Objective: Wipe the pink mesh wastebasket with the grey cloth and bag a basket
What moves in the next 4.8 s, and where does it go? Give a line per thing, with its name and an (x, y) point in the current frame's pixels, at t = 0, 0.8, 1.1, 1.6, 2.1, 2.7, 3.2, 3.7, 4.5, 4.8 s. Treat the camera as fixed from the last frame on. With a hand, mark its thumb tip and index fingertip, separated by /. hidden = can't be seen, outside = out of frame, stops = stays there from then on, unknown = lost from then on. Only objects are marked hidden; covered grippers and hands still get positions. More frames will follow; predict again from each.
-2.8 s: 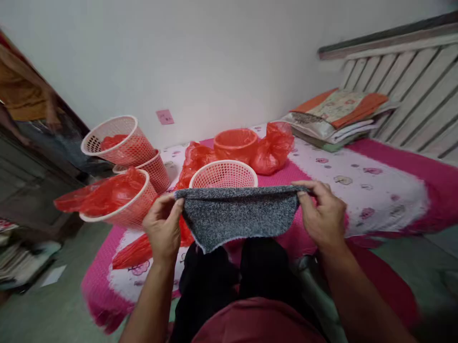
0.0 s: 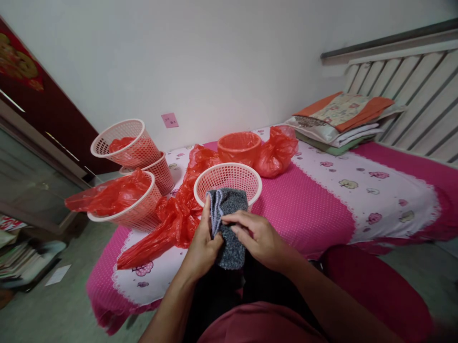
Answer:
grey cloth: (230, 226) (238, 259) (243, 235) (244, 224) (245, 234) (243, 251) (238, 235) (246, 246) (243, 244) (253, 221)
left hand: (227, 232)/(210, 194) (232, 246)/(232, 209) (219, 232)/(219, 217) (224, 240)/(213, 242) (219, 231)/(220, 219) (227, 227)/(239, 232) (214, 216)/(222, 212) (225, 223)/(230, 219) (236, 228)/(242, 227) (254, 247)/(261, 226)
right hand: (235, 225)/(219, 221) (233, 200)/(242, 215) (248, 188)/(256, 204) (262, 188)/(271, 203) (258, 193)/(266, 210) (250, 202)/(252, 213) (249, 214)/(240, 218) (254, 220)/(250, 221) (266, 228)/(270, 211) (255, 239)/(256, 226)

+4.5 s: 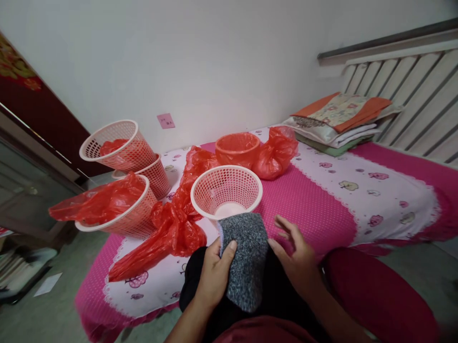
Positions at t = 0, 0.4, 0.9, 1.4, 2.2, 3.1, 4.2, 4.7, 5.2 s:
grey cloth: (245, 257) (255, 231) (288, 239) (283, 216) (274, 175) (243, 192) (251, 195) (263, 199) (269, 207)
empty pink mesh wastebasket: (226, 194) (226, 194) (226, 194) (227, 198) (248, 233) (255, 240) (247, 234) (245, 231) (241, 228)
left hand: (236, 240)/(243, 237) (257, 260)/(264, 236) (210, 220)/(215, 216) (197, 191)/(198, 187) (213, 221)/(213, 201) (219, 222)/(217, 208) (210, 219)/(208, 207) (207, 216)/(205, 206) (203, 216)/(202, 206)
right hand: (269, 238)/(273, 219) (258, 252)/(258, 236) (293, 225)/(286, 223) unknown

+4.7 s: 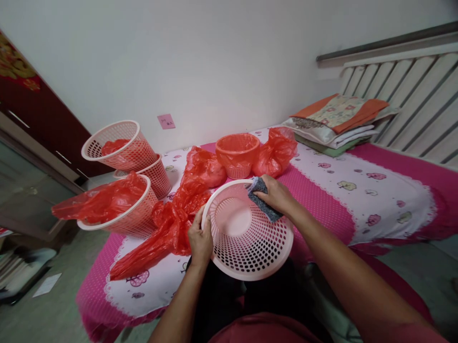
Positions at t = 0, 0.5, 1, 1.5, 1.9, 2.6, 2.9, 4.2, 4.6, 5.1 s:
grey cloth: (263, 198) (269, 206) (267, 213) (271, 218) (266, 210) (255, 188) (251, 190) (267, 213) (266, 228) (272, 211)
empty pink mesh wastebasket: (245, 229) (241, 226) (235, 220) (235, 220) (237, 230) (238, 217) (237, 220) (233, 213) stops
left hand: (208, 215)/(206, 205) (204, 214)/(203, 205) (199, 213)/(196, 205) (198, 218)/(196, 211) (201, 216)/(200, 208) (220, 184)/(223, 180) (217, 188)/(219, 190) (213, 183)/(214, 186) (214, 183)/(215, 186) (201, 201)/(201, 195)
right hand: (256, 192)/(258, 186) (263, 197)/(268, 192) (265, 206)/(270, 200) (270, 209)/(272, 204) (264, 203)/(262, 195) (253, 186)/(248, 177) (248, 187)/(247, 181) (265, 207)/(268, 205) (265, 220)/(267, 219) (271, 205)/(272, 201)

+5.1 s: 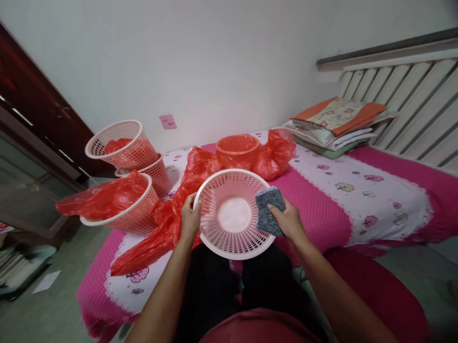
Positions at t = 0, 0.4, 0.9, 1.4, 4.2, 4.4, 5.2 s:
grey cloth: (270, 211) (254, 196) (262, 210) (267, 226) (269, 262) (273, 255) (278, 245)
empty pink mesh wastebasket: (235, 213) (228, 209) (230, 211) (233, 215) (229, 198) stops
left hand: (201, 200)/(201, 193) (195, 209)/(196, 203) (198, 207)/(199, 200) (200, 215)/(200, 205) (246, 257)/(257, 250) (255, 266)/(269, 265) (234, 212)/(237, 216)
right hand: (269, 204)/(270, 201) (253, 192)/(255, 188) (260, 204)/(264, 203) (266, 224)/(270, 220) (265, 249)/(258, 246) unknown

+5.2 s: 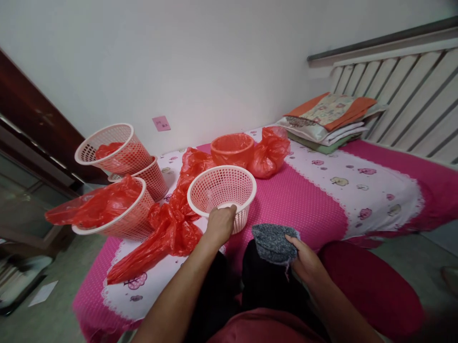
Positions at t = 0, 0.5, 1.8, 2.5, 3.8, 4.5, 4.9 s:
grey cloth: (276, 243) (286, 216) (241, 200) (297, 208) (241, 187) (266, 201) (263, 204)
empty pink mesh wastebasket: (223, 197) (228, 212) (224, 215) (230, 214) (230, 216) (231, 212) (228, 209)
left hand: (230, 212)/(233, 216) (216, 208)/(214, 217) (223, 213)/(222, 219) (225, 213)/(226, 208) (229, 240)/(232, 218) (230, 231)/(231, 211) (225, 213)/(221, 198)
right hand: (282, 235)/(282, 232) (293, 212)/(298, 208) (239, 211)/(238, 202) (301, 200)/(303, 199) (237, 184)/(240, 191) (264, 196)/(263, 204) unknown

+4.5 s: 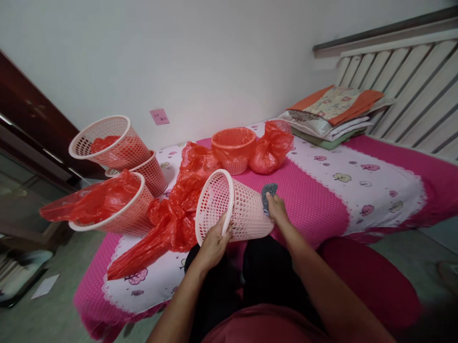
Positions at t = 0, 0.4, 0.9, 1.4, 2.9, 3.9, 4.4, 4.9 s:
grey cloth: (268, 197) (265, 201) (260, 205) hidden (261, 196) (259, 201) (231, 201) (239, 193)
empty pink mesh wastebasket: (233, 209) (230, 205) (226, 204) (226, 203) (230, 203) (226, 204) (233, 207) (231, 206)
left hand: (233, 228)/(233, 208) (226, 210)/(223, 194) (222, 209)/(213, 189) (225, 209)/(224, 197) (228, 212)/(229, 199) (219, 207)/(219, 205) (211, 199)/(217, 198) (206, 201)/(217, 203)

